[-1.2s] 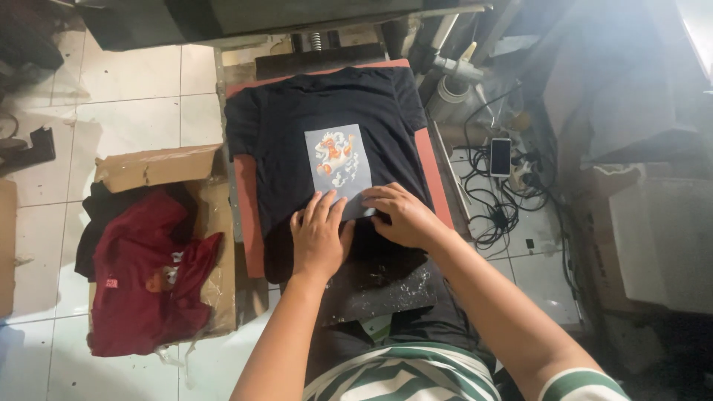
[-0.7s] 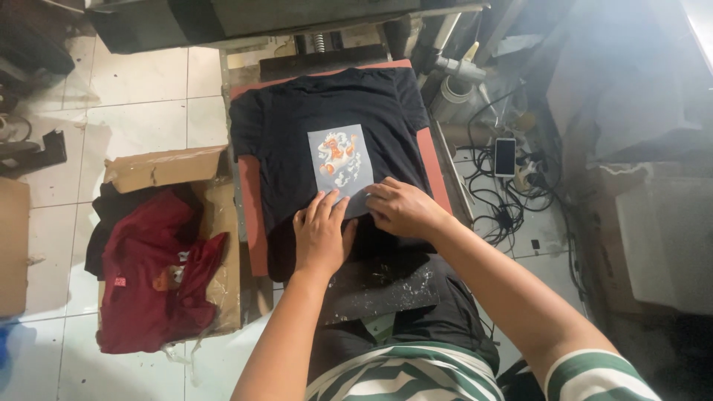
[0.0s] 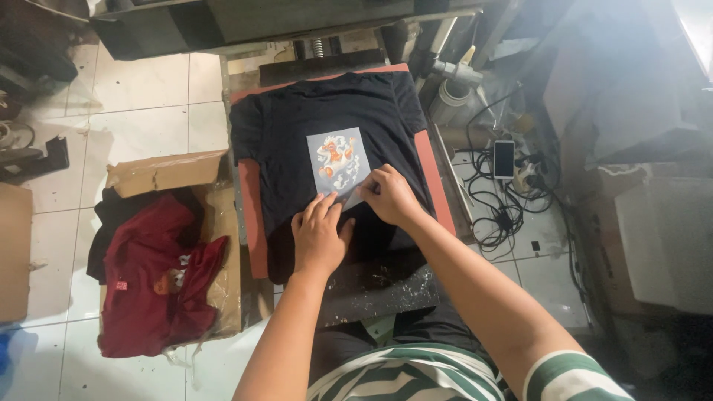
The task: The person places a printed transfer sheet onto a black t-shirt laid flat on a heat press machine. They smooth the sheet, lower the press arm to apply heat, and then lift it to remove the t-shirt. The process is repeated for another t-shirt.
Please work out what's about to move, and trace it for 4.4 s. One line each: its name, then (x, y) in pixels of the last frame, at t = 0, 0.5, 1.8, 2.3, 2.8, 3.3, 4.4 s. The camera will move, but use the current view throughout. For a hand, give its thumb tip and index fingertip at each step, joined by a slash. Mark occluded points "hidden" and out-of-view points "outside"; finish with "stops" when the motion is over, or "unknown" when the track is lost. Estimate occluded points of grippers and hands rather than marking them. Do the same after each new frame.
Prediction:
left hand: (354, 221)/(343, 207) (343, 208)/(337, 204) (320, 191)/(317, 190) (317, 190)/(315, 190) (346, 224)/(338, 205) (338, 221)/(336, 212) (329, 226)/(324, 204)
right hand: (361, 195)/(367, 191) (353, 191)/(359, 186) (358, 176)/(362, 174) (355, 173)/(365, 171) (376, 195)/(369, 186) (352, 210)/(354, 194) (350, 200)/(350, 169)

